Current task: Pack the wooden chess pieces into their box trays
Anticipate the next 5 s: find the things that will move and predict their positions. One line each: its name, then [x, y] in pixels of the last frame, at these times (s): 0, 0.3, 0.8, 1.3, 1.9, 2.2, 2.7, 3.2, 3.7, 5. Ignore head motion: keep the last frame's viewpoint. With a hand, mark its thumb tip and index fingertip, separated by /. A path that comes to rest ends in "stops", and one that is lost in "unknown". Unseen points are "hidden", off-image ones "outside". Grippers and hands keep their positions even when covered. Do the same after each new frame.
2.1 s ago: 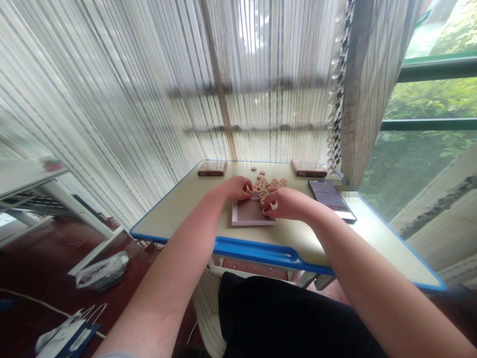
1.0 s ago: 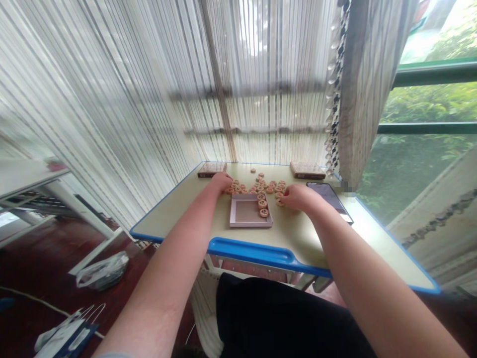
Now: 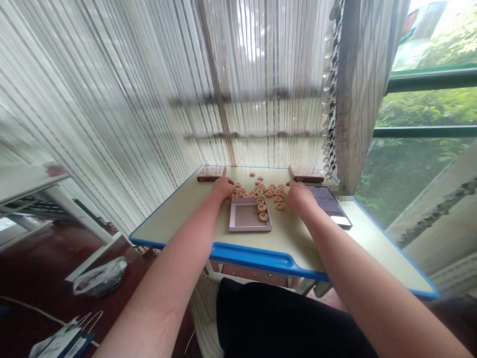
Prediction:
left hand: [233, 187]/[234, 186] [235, 186]/[235, 186] [239, 185]/[236, 185] [237, 186]/[236, 186] [241, 185]/[248, 184] [234, 182]/[241, 180] [228, 183]/[233, 181] stops
right hand: [290, 194]/[288, 186] [281, 198]/[280, 191] [288, 197]/[284, 192] [285, 196]/[283, 191] [286, 197]/[283, 196] [284, 196]/[285, 195] [285, 195]/[284, 191] [266, 203]/[264, 199] [264, 218]/[261, 214] [265, 210]/[258, 210]

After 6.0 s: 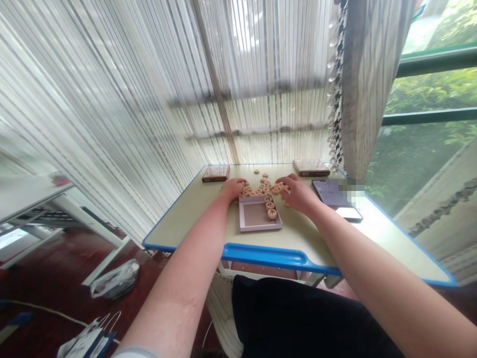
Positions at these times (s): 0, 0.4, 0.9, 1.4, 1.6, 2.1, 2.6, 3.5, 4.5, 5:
round wooden chess piece: hidden hidden hidden hidden hidden hidden [276, 191] [280, 193] [257, 220] [264, 221]
right hand: [283, 189]/[276, 183] [295, 185]/[289, 174] [293, 185]/[289, 178] [283, 191]/[274, 188] [280, 193]/[269, 192] [286, 192]/[283, 191] [274, 195]/[273, 193] [276, 196]/[276, 194] [258, 218]/[257, 215] [271, 215]/[261, 223]

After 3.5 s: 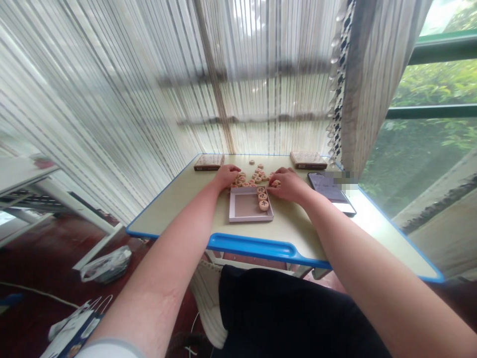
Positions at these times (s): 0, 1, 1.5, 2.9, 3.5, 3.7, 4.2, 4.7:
round wooden chess piece: [274, 184] [247, 210] [255, 211] [262, 210] [267, 212] stops
left hand: [238, 174]/[241, 172] [240, 176]/[242, 174] [240, 176]/[242, 174] [246, 175]/[242, 175] [245, 175]/[243, 175] [244, 173]/[243, 172] [239, 168]/[240, 167] [240, 183]/[246, 183]
right hand: [269, 187]/[269, 184] [248, 208]/[248, 205] [262, 205]/[251, 213] [269, 209]/[260, 217] [269, 205]/[262, 214] [279, 182]/[271, 177] [284, 199]/[278, 195] [280, 200]/[277, 192]

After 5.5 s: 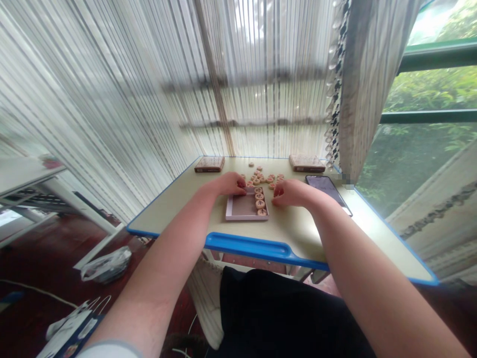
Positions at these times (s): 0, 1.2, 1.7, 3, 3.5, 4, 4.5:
round wooden chess piece: [274, 200] [257, 207] [260, 210] stops
round wooden chess piece: [245, 188] [242, 188] [243, 187] [253, 177] [253, 178] [234, 194] [235, 199]
left hand: [246, 194]/[244, 192] [244, 191]/[243, 189] [243, 191]/[243, 188] [252, 179]/[253, 176] [252, 182]/[252, 178] [250, 182]/[249, 179] [236, 203]/[236, 199]
right hand: [275, 201]/[276, 200] [262, 210]/[256, 206] [262, 198]/[258, 197] [256, 182]/[255, 172] [254, 183]/[255, 173] [261, 179]/[265, 178] [262, 178]/[264, 177]

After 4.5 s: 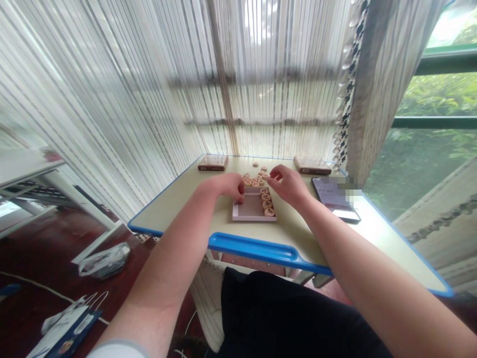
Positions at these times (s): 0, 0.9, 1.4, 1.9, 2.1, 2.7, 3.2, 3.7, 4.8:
round wooden chess piece: [240, 199] [248, 200] [253, 198] [256, 196] stops
left hand: [241, 203]/[241, 199] [251, 204]/[247, 197] [255, 201]/[251, 199] [259, 200]/[254, 197] [258, 199]/[253, 196] [257, 198]/[252, 197] [256, 196]/[251, 195] [258, 188]/[249, 189] [241, 176]/[237, 178]
right hand: [268, 178]/[270, 177] [266, 180]/[268, 181] [265, 182]/[264, 182] [266, 189]/[263, 189] [267, 189]/[263, 189] [268, 185]/[265, 183] [267, 183]/[265, 183] [273, 181]/[270, 181] [274, 179]/[273, 176]

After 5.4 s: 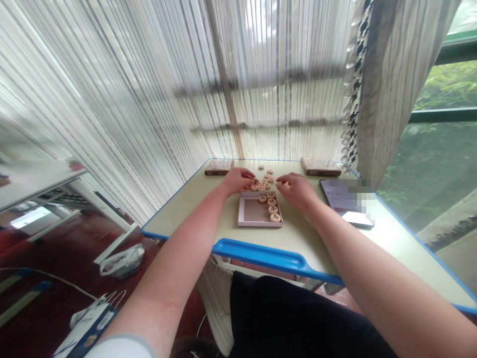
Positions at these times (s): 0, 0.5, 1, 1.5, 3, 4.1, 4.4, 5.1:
round wooden chess piece: hidden hidden [261, 176] [261, 173] [260, 194] stops
left hand: [255, 183]/[255, 179] [257, 178]/[260, 175] [263, 183]/[264, 173] [263, 177]/[263, 170] [263, 200]/[264, 193] [263, 201]/[264, 194] [257, 200]/[264, 194] [256, 198]/[264, 192]
right hand: [277, 183]/[275, 181] [275, 184]/[272, 182] [269, 182]/[264, 178] [269, 180]/[264, 175] [277, 177]/[274, 173] [277, 177]/[273, 174] [277, 177]/[272, 174] [279, 176]/[279, 165]

